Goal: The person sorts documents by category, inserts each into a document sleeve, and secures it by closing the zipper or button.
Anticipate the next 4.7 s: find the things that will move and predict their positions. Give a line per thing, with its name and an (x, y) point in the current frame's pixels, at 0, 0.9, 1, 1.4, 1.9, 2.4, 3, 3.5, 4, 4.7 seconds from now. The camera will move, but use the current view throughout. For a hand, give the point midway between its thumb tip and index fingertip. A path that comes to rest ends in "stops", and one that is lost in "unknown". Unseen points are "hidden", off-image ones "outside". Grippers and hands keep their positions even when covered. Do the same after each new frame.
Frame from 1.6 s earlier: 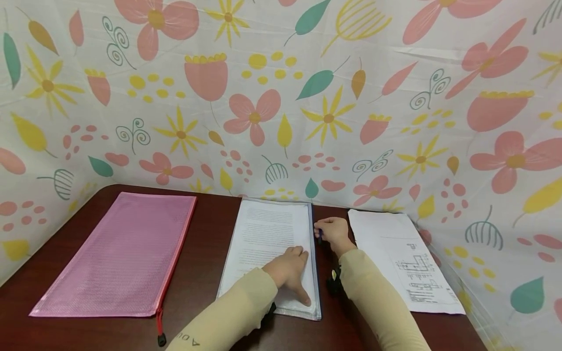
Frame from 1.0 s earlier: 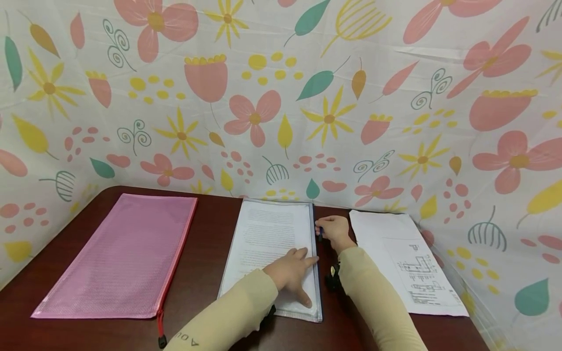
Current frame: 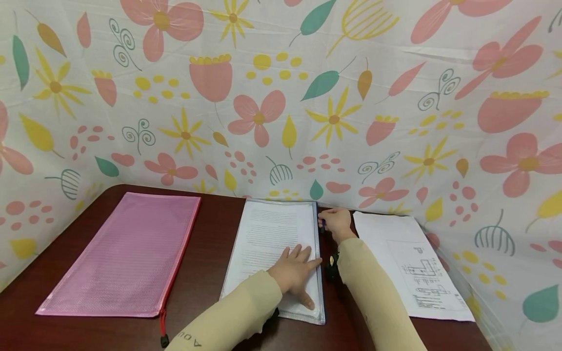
right hand: (328, 215) (328, 207) (328, 207) (328, 203) (328, 196) (329, 209) (332, 217) (337, 223) (343, 233) (359, 241)

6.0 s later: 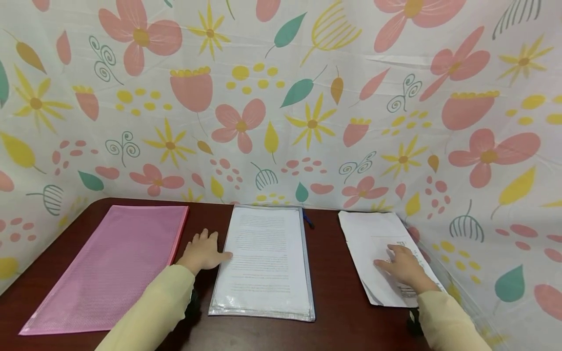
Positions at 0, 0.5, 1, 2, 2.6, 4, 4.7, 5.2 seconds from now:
clear document sleeve with blue zipper: (265, 257) (265, 257) (265, 257) (265, 257) (265, 257) (280, 259) (286, 262) (279, 276)
pink mesh document sleeve with red zipper: (118, 264) (118, 264) (119, 264) (129, 261) (160, 255) (195, 255) (210, 256) (220, 257)
white paper with technical diagram: (390, 255) (390, 255) (382, 258) (383, 256) (379, 250) (349, 252) (334, 253) (323, 254)
left hand: (231, 244) (213, 242) (192, 254) (188, 244) (209, 243) (236, 245) (249, 246) (258, 246)
right hand: (391, 254) (409, 259) (410, 260) (431, 259) (426, 256) (393, 254) (379, 252) (367, 251)

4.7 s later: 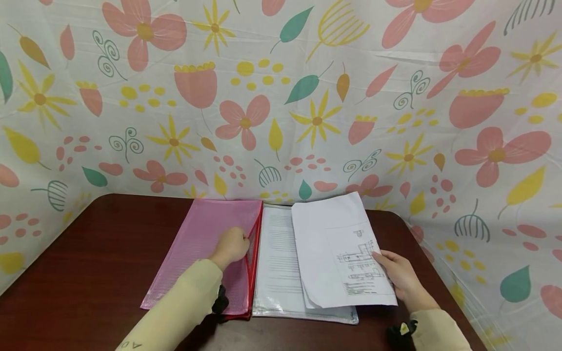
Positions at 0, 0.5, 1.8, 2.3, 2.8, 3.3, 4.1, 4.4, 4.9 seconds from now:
clear document sleeve with blue zipper: (290, 260) (282, 274) (329, 241) stops
pink mesh document sleeve with red zipper: (213, 253) (224, 254) (230, 255) stops
white paper with technical diagram: (338, 252) (327, 252) (311, 245) (306, 245) (302, 249) (303, 250) (302, 247) (298, 247) (293, 248)
left hand: (253, 244) (262, 244) (274, 245) (276, 245) (276, 236) stops
right hand: (382, 251) (371, 250) (354, 243) (349, 244) (344, 251) (344, 251) (345, 250) (341, 251) (335, 251)

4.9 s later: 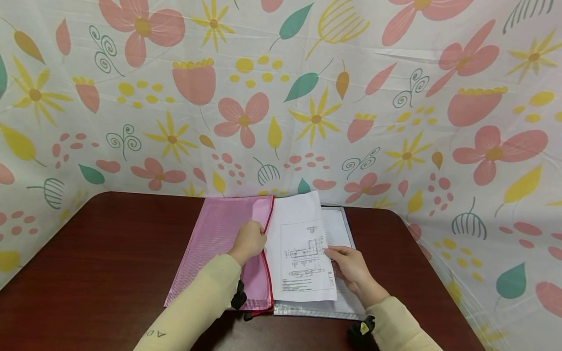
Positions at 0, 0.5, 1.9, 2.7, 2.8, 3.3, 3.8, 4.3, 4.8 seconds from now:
white paper with technical diagram: (292, 246) (288, 247) (286, 248) (278, 248) (277, 248) (272, 248) (268, 246) (264, 247) (262, 248)
right hand: (334, 249) (330, 249) (328, 251) (319, 252) (318, 252) (313, 251) (308, 250) (303, 249) (304, 242)

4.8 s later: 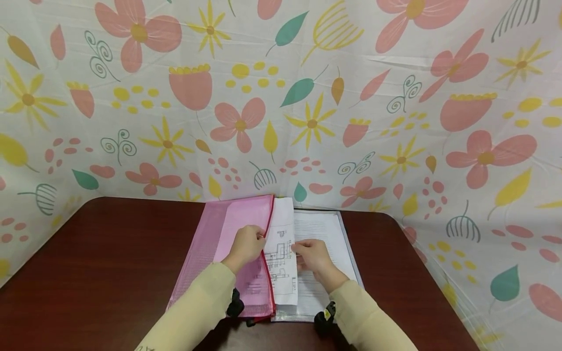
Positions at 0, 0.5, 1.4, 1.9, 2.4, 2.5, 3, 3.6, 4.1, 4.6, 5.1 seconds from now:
white paper with technical diagram: (259, 253) (259, 252) (254, 251) (250, 252) (247, 252) (247, 252) (251, 252) (246, 253) (247, 252) (246, 252) (242, 251)
right hand: (301, 246) (303, 243) (298, 240) (293, 241) (291, 241) (292, 242) (296, 242) (292, 241) (293, 238) (291, 237) (289, 234)

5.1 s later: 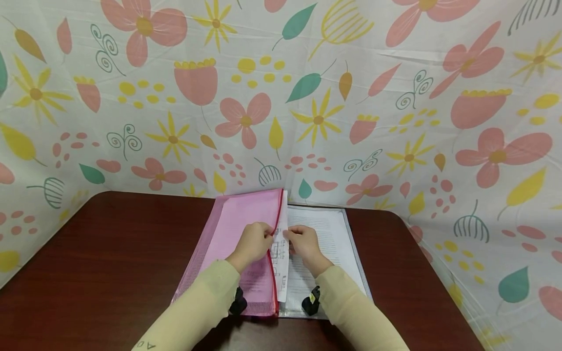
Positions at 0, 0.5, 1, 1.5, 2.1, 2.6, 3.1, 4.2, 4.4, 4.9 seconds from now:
white paper with technical diagram: (247, 248) (245, 248) (242, 248) (242, 248) (238, 245) (236, 246) (235, 251) stops
left hand: (282, 234) (281, 235) (283, 235) (283, 235) (279, 227) (277, 228) (288, 271) (285, 276) stops
right hand: (293, 231) (290, 233) (287, 234) (288, 232) (282, 261) (287, 304) (294, 309) (293, 303) (293, 303) (292, 298)

